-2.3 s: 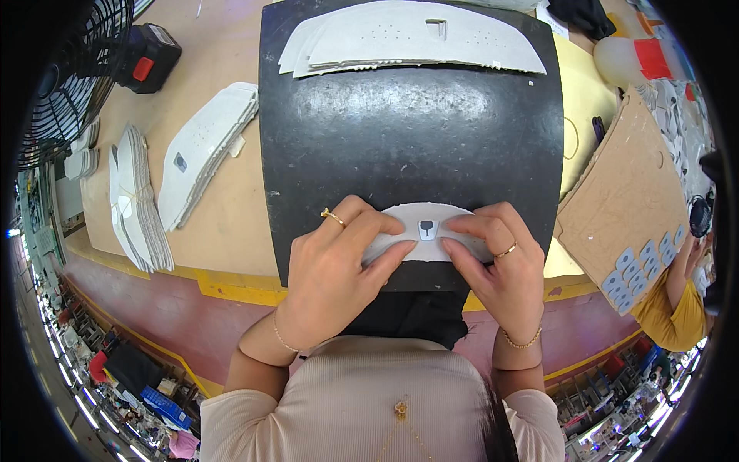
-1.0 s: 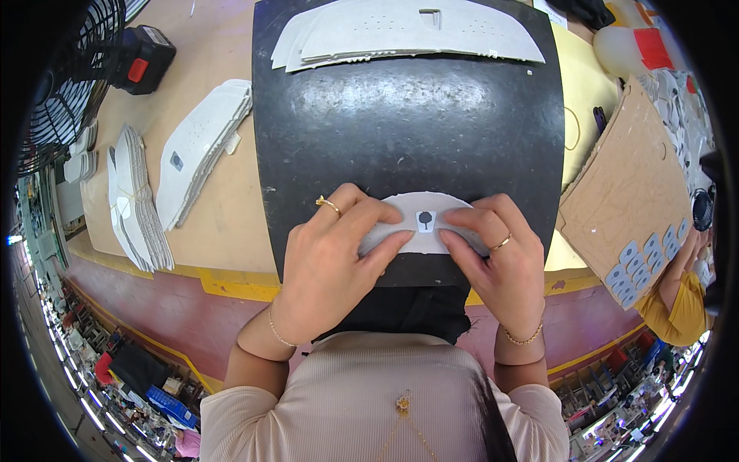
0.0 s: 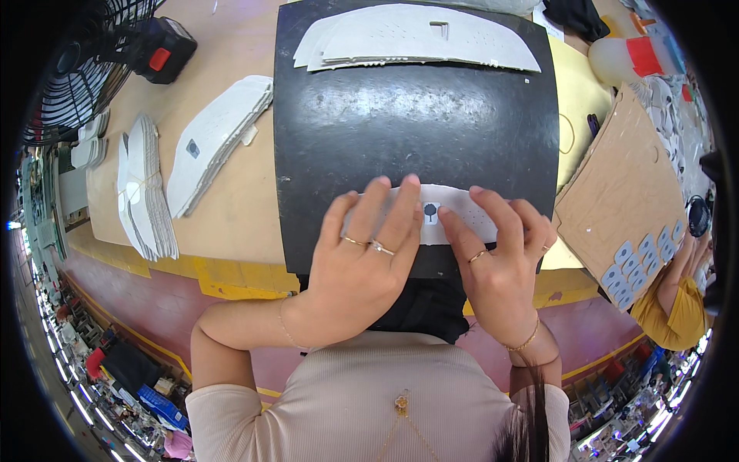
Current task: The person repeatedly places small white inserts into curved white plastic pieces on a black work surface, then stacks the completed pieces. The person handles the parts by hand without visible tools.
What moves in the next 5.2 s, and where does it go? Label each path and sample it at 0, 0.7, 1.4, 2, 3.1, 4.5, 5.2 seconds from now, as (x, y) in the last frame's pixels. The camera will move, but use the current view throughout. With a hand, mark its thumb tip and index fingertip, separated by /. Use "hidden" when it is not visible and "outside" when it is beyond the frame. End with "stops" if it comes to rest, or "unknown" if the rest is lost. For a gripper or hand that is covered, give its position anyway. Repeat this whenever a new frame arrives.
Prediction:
curved white panel with cutout: (427, 214) (427, 211) (428, 216) (426, 219) (427, 209) (217, 127) (203, 141)
small white and gray insert: (431, 214) (431, 214) (431, 214) (431, 214) (429, 214) hidden (192, 150)
curved white panel with cutout: (430, 36) (430, 36) (430, 36) (430, 36) (430, 36) (430, 36) (457, 33)
left hand: (399, 241)/(408, 207) (395, 265)/(410, 235) (401, 265)/(406, 248) (379, 297)/(407, 247) (411, 217)/(403, 185) (209, 118)/(199, 105) (381, 26)/(379, 15)
right hand: (461, 243)/(452, 210) (462, 257)/(443, 221) (458, 247)/(438, 201) (469, 275)/(443, 237) (474, 221)/(471, 195) (563, 212)/(568, 190) (657, 234)/(665, 224)

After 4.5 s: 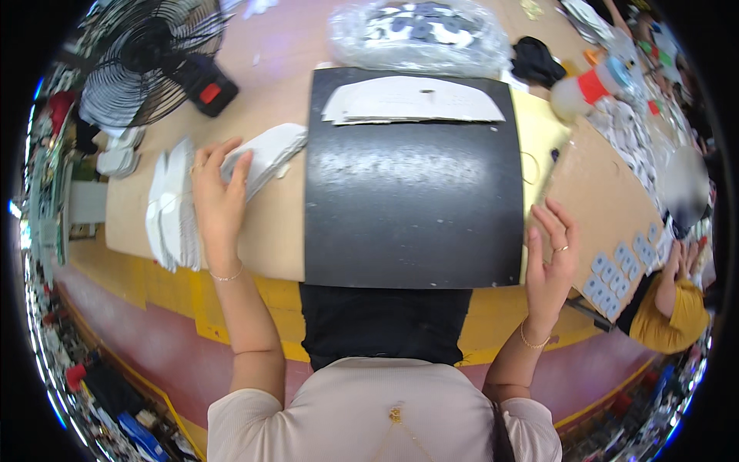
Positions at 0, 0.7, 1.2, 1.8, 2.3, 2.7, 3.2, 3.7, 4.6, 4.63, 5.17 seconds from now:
curved white panel with cutout: (252, 163) (239, 173) stops
curved white panel with cutout: (420, 98) (437, 98) (387, 242) (382, 291) (410, 293) (412, 277) (413, 290) (415, 263) (414, 236) stops
small white and gray insert: hidden hidden (645, 246) (448, 212) (418, 220) (416, 221) (413, 231) stops
left hand: (246, 155)/(237, 143) (383, 94)/(382, 85) (357, 233)/(365, 218) (371, 291)/(369, 282) (398, 306)/(386, 300) (399, 282)/(393, 278) (397, 292)/(386, 287) (379, 262)/(380, 248) (397, 253)/(391, 234) stops
right hand: (531, 229)/(533, 209) (635, 241)/(641, 230) (642, 241)/(644, 242) (458, 210)/(460, 195) (424, 307)/(433, 286) (431, 289)/(442, 287) (431, 302)/(439, 299) (452, 262)/(451, 255) (430, 246)/(439, 230) stops

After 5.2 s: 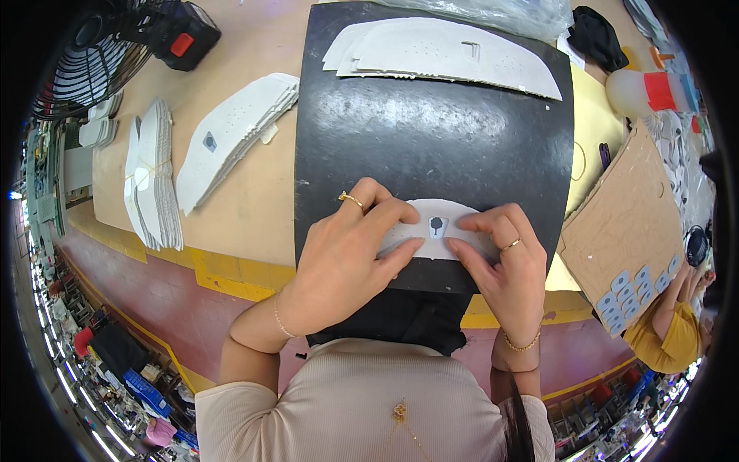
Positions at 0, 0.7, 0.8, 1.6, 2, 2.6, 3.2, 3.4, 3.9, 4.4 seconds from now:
curved white panel with cutout: (434, 228) (434, 226) (434, 227) (432, 224) (433, 224) (431, 225) (439, 222) (445, 223) (237, 132) (230, 134)
small white and gray insert: (436, 226) (436, 226) (436, 226) (436, 226) (436, 226) (436, 226) (431, 218) (433, 220) (231, 139) (225, 140)
left hand: (411, 242)/(406, 218) (410, 239)/(404, 217) (411, 238)/(406, 216) (402, 234)/(410, 211) (400, 266)/(415, 230) (396, 265)/(417, 237) (380, 214)/(377, 189) (388, 211)/(393, 192) (216, 149)/(212, 130) (209, 151)/(208, 135)
right hand: (454, 240)/(467, 224) (452, 238)/(466, 222) (454, 238)/(466, 222) (465, 240)/(460, 213) (460, 272)/(446, 230) (456, 252)/(437, 211) (653, 260)/(663, 248) (666, 262)/(671, 252) (667, 248)/(668, 251) (680, 252)/(680, 256)

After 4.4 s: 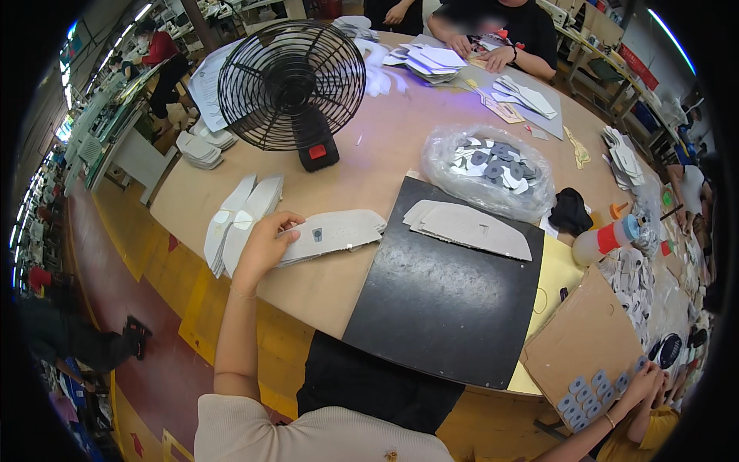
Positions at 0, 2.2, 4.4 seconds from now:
right hand: (649, 359)/(650, 362) (447, 323)/(451, 312) (440, 318)/(442, 310)

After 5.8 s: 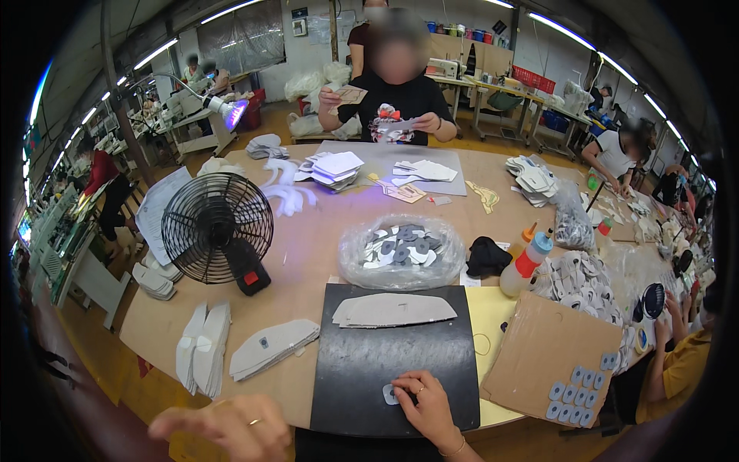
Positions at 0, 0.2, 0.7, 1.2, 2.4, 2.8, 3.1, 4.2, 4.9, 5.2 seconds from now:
curved white panel with cutout: (400, 308) (400, 308) (400, 308) (400, 308) (400, 308) (400, 308) (400, 308) (399, 309) (409, 432) (405, 451)
left hand: outside/(181, 451) (355, 411)/(345, 374) (403, 368)/(408, 329) (401, 365)/(392, 321) (398, 362)/(386, 323) (395, 362)/(384, 322) (395, 360)/(384, 322) (394, 353)/(394, 339) (390, 413)/(393, 377) (393, 410)/(395, 381)
right hand: (395, 391)/(395, 383) (401, 392)/(400, 383) (402, 390)/(402, 382) (402, 391)/(402, 383) (399, 390)/(399, 382) (398, 391)/(398, 383) (399, 391)/(399, 383) (426, 304)/(429, 295) (447, 441)/(442, 434) (422, 457)/(419, 454)

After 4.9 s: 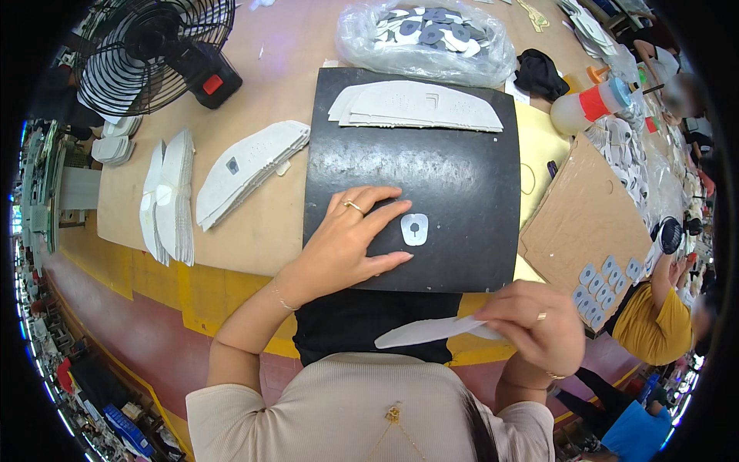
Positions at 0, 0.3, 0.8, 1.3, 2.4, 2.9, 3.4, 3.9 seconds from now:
curved white panel with cutout: (450, 328) (427, 335) (412, 327) (409, 273) (415, 235) stops
left hand: (401, 258)/(407, 205) (403, 251)/(409, 210) (406, 255)/(411, 214) (378, 274)/(377, 258) (397, 248)/(394, 229) stops
right hand: (483, 323)/(479, 313) (441, 332)/(438, 326) (428, 323)/(423, 317) (448, 271)/(445, 257) (431, 244)/(441, 231) stops

